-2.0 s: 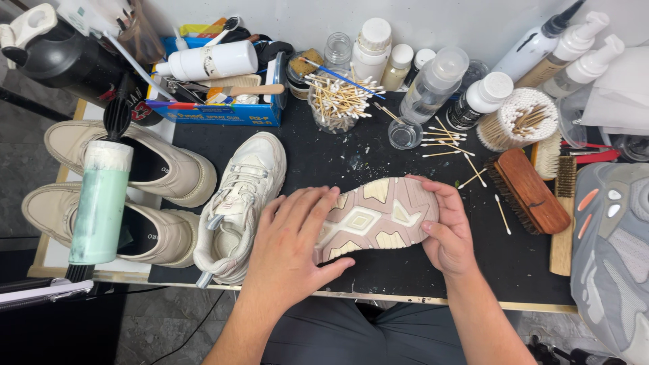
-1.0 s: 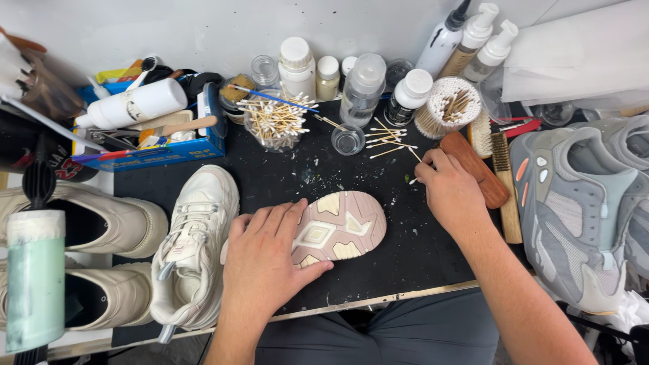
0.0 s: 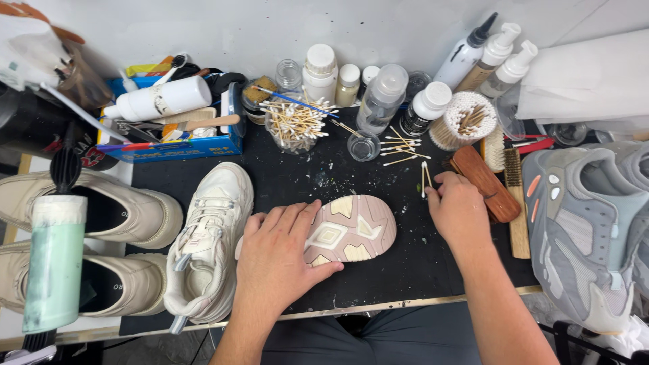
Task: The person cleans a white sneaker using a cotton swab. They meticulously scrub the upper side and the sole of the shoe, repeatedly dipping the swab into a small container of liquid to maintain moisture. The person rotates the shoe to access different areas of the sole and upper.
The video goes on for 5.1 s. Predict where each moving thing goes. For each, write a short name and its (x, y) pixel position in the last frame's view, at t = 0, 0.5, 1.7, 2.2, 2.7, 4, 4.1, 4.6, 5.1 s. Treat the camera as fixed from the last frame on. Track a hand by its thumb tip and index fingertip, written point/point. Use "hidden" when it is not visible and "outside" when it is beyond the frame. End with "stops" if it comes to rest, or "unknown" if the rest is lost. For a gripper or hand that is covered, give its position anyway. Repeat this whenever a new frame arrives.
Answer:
wooden cotton swab: (423, 179) (423, 179) (379, 168) (367, 260) (363, 253) stops
right hand: (429, 188)/(437, 182) (423, 183)/(434, 187) (393, 171)/(390, 165) (373, 270)/(372, 251) (371, 267)/(369, 254) (364, 257)/(370, 256) (366, 261)/(370, 260) (364, 257)/(369, 256) (368, 259)/(375, 261)

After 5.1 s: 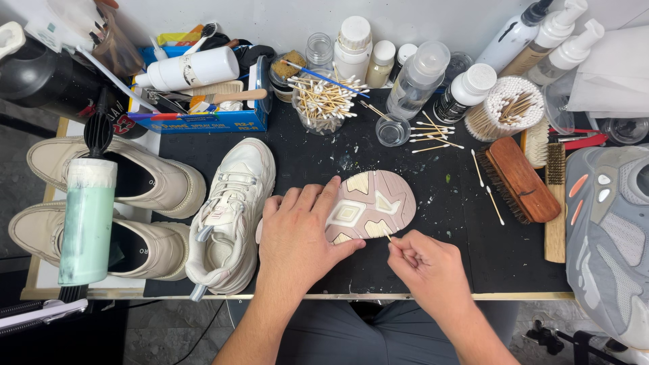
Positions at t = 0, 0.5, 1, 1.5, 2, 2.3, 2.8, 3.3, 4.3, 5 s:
wooden cotton swab: (389, 238) (389, 234) (390, 237) (394, 237) (394, 236) (395, 237) (392, 237) (421, 177) (395, 245) (391, 252)
right hand: (391, 247)/(398, 249) (393, 243)/(398, 243) (393, 248)/(397, 249) (398, 246)/(399, 240) (398, 248)/(399, 244) (399, 248)/(400, 245) (394, 248)/(399, 247) (422, 179)/(424, 173) (389, 244)/(391, 235) (381, 246)/(385, 240)

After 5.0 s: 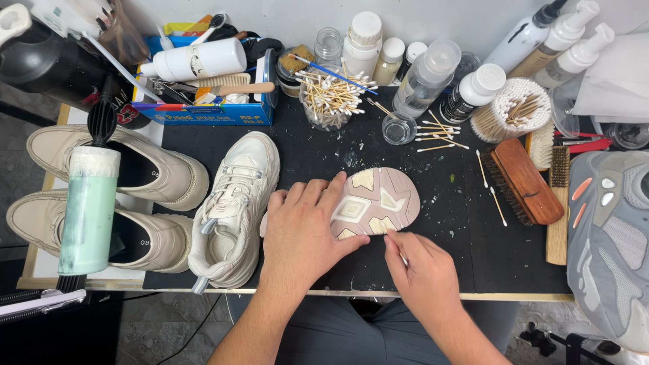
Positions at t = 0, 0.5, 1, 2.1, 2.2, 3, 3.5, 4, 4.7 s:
white sneaker with pink sole: (343, 209) (346, 208) (346, 208) (343, 211) (345, 212) (345, 212) (345, 212) (341, 220) (341, 226)
wooden cotton swab: (398, 249) (401, 254) (402, 242) (383, 237) (383, 232) (384, 239) (381, 233) (449, 209) (439, 214)
left hand: (366, 245)/(340, 175) (369, 245)/(343, 174) (370, 247)/(342, 175) (366, 247)/(340, 176) (366, 249)/(342, 178) (365, 249)/(341, 177) (365, 249)/(341, 178) (355, 261)/(325, 187) (355, 268)/(329, 195)
right hand: (388, 243)/(392, 237) (393, 247)/(395, 240) (394, 239)/(397, 233) (383, 245)/(387, 240) (385, 244)/(388, 239) (386, 249)/(388, 243) (385, 242)/(388, 238) (453, 215)/(453, 214) (444, 219)/(443, 216)

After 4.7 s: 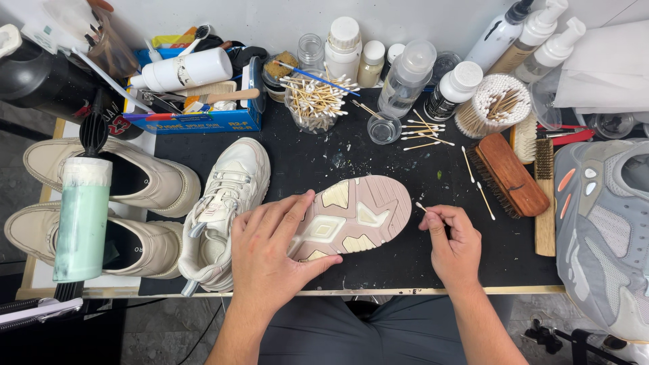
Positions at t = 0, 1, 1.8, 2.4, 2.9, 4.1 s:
wooden cotton swab: (424, 210) (383, 128) (400, 209) (413, 215) (411, 218) (405, 203)
left hand: (339, 266)/(309, 195) (345, 253)/(329, 181) (348, 255)/(331, 182) (364, 256)/(349, 176) (357, 250)/(336, 174) (352, 254)/(340, 179)
right hand: (429, 215)/(428, 212) (383, 130)/(389, 129) (407, 215)/(409, 214) (419, 223)/(417, 218) (416, 229)/(412, 217) (410, 214)/(406, 203)

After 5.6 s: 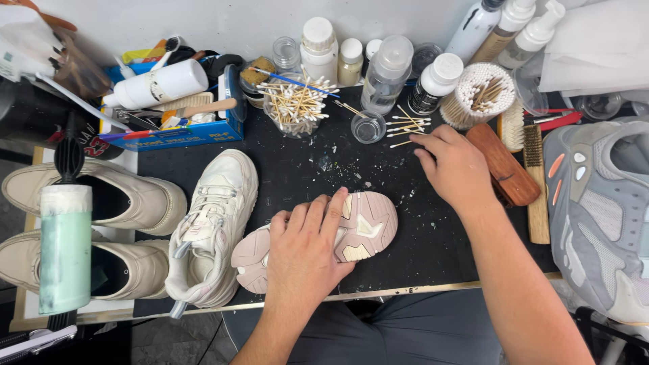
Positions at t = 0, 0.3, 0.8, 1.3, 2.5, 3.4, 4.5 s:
wooden cotton swab: (408, 143) (402, 152) (390, 121) (384, 130) (402, 233) (398, 217) (402, 152)
right hand: (417, 154)/(414, 140) (408, 155)/(407, 151) (387, 126)/(392, 109) (386, 138)/(394, 134) (405, 247)/(402, 231) (401, 232)/(399, 222) (403, 155)/(405, 152)

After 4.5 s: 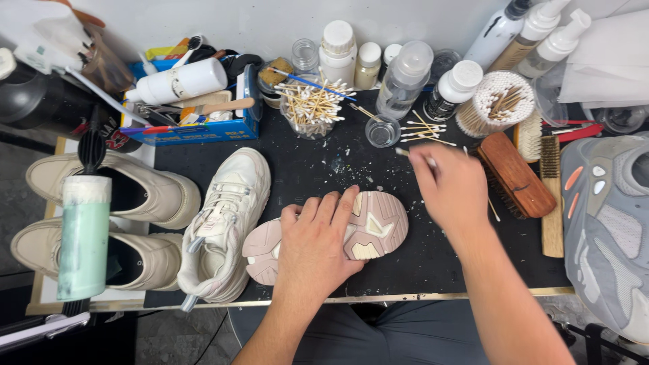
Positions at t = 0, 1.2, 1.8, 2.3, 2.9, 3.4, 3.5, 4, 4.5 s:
wooden cotton swab: (414, 156) (402, 203) (410, 234) (402, 226) (408, 237) (408, 244) (408, 241) (404, 220) (404, 212)
right hand: (415, 159)/(417, 156) (408, 217)/(403, 208) (415, 247)/(411, 236) (410, 240)/(404, 230) (414, 252)/(408, 237) (415, 262)/(408, 247) (413, 257)/(406, 242) (409, 231)/(406, 220) (408, 221)/(405, 211)

